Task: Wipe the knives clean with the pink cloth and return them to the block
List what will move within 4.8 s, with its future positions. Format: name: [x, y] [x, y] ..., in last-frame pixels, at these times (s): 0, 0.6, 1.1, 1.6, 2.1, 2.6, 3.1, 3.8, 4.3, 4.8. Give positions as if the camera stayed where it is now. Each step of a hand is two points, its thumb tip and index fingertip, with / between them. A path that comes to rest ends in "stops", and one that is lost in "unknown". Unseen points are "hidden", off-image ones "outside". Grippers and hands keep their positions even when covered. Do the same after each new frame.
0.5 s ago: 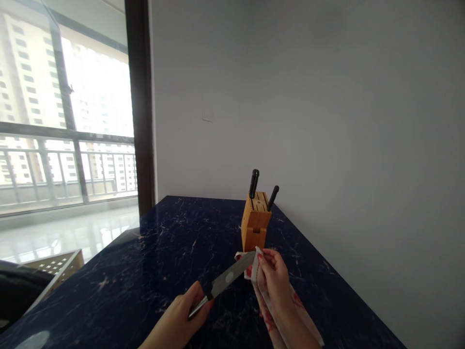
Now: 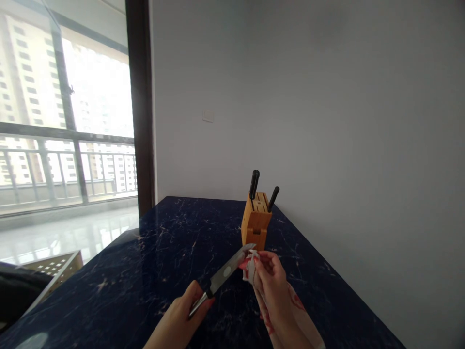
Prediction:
black-handled kitchen knife: [220, 279] [223, 284] [223, 286] [225, 288] [225, 286] [226, 286] [227, 286] [225, 286] [221, 280] [223, 285]
pink patterned cloth: [275, 300] [278, 296] [277, 301] [273, 304] [280, 304] [266, 300] [265, 300] [265, 301] [267, 299] [277, 303]
left hand: [210, 299]/[204, 307] [210, 305]/[207, 311] [210, 306]/[208, 312] [211, 308]/[208, 315] [212, 306]/[207, 314] [214, 308]/[207, 316] [215, 308]/[209, 316] [217, 304]/[209, 314] [213, 294]/[201, 309] [213, 305]/[209, 311]
right hand: [254, 259]/[255, 257] [238, 275]/[239, 278] [232, 280]/[233, 282] [247, 263]/[248, 265] [244, 266]/[244, 268] [261, 254]/[262, 253] [264, 253]/[265, 251] [260, 255]/[261, 255] [267, 252]/[269, 253] [232, 281]/[230, 280]

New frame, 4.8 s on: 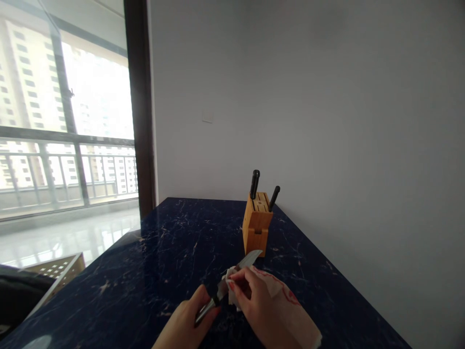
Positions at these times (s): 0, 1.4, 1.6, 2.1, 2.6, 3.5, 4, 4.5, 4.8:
pink patterned cloth: [280, 302] [268, 303] [272, 304] [267, 300] [267, 299] [278, 302] [282, 304] stops
right hand: [234, 281]/[232, 280] [258, 257]/[259, 259] [254, 260]/[255, 262] [264, 253]/[266, 252] [266, 254]/[268, 252] [251, 263]/[251, 261] [241, 272]/[241, 271] [239, 277]/[238, 282] [241, 274]/[241, 279]

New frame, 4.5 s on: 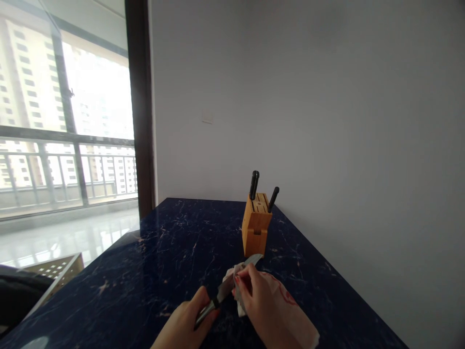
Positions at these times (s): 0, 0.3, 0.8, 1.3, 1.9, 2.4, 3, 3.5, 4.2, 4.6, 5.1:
black-handled kitchen knife: [227, 287] [227, 290] [226, 288] [225, 285] [226, 283] [231, 286] [230, 284] [229, 280] [226, 279] [220, 272] [229, 278]
pink patterned cloth: [280, 303] [280, 302] [276, 304] [264, 301] [274, 302] [277, 306] stops
left hand: [214, 308]/[212, 316] [213, 311]/[210, 318] [215, 306]/[206, 317] [215, 304]/[205, 316] [216, 301]/[206, 313] [219, 311]/[214, 321] [218, 308]/[211, 317] [220, 304]/[211, 315] [217, 301]/[209, 312] [214, 296]/[210, 303] [220, 306]/[215, 314]
right hand: [238, 278]/[237, 283] [240, 275]/[239, 280] [252, 264]/[251, 268] [261, 257]/[263, 260] [251, 263]/[251, 262] [228, 292]/[225, 295] [228, 296]/[223, 298] [229, 296]/[224, 296] [228, 300]/[223, 303] [231, 292]/[227, 297] [229, 293]/[224, 294]

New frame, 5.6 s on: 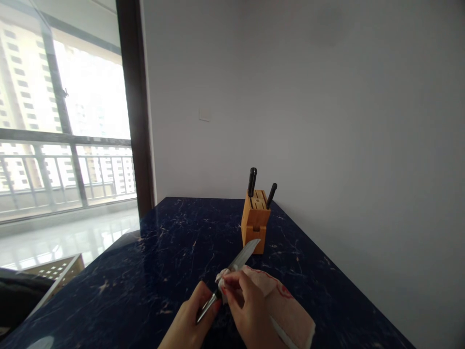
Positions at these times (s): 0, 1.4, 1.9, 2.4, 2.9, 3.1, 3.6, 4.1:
right hand: [227, 288]/[222, 281] [228, 293]/[223, 298] [228, 292]/[224, 297] [230, 293]/[225, 297] [229, 294]/[224, 296] [229, 295]/[224, 298] [229, 295]/[224, 298] [239, 279]/[235, 279]

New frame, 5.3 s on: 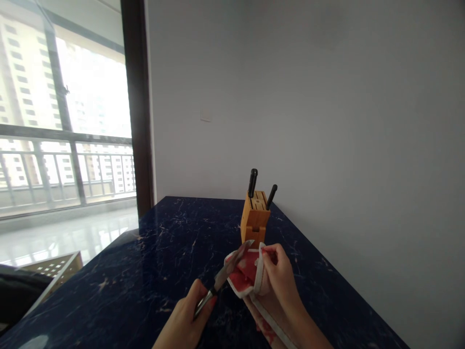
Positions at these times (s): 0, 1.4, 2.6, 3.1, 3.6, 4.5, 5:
black-handled kitchen knife: [222, 276] [228, 276] [229, 276] [229, 278] [226, 274] [229, 275] [227, 285]
pink patterned cloth: [262, 294] [275, 302] [275, 302] [276, 302] [276, 303] [276, 302] [263, 298]
right hand: [263, 251]/[263, 252] [226, 291]/[222, 286] [228, 294]/[224, 296] [226, 293]/[223, 296] [227, 290]/[224, 294] [232, 286]/[229, 287] [258, 255]/[258, 257]

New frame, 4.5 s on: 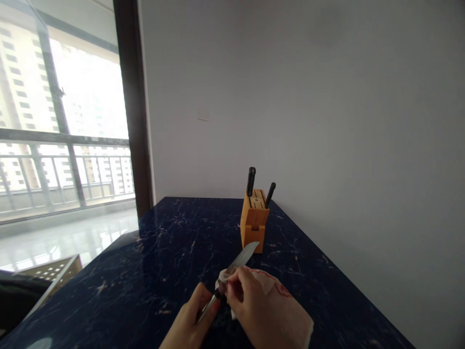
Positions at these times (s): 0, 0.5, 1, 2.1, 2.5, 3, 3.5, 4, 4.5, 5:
black-handled kitchen knife: [227, 275] [226, 286] [217, 272] [227, 274] [227, 275] [230, 277] [228, 274] [226, 271] [223, 269] [228, 275]
pink patterned cloth: [275, 302] [262, 298] [260, 300] [276, 302] stops
left hand: [219, 301]/[213, 311] [219, 302]/[215, 309] [208, 291]/[205, 297] [212, 298]/[214, 294] [213, 298]/[215, 294] [214, 301]/[215, 300] [216, 299]/[217, 296] [214, 297]/[215, 292] [213, 296]/[214, 292] [215, 298]/[216, 297]
right hand: [231, 287]/[228, 288] [257, 254]/[258, 256] [254, 256]/[254, 259] [229, 296]/[222, 302] [227, 290]/[220, 293] [223, 292]/[219, 298] stops

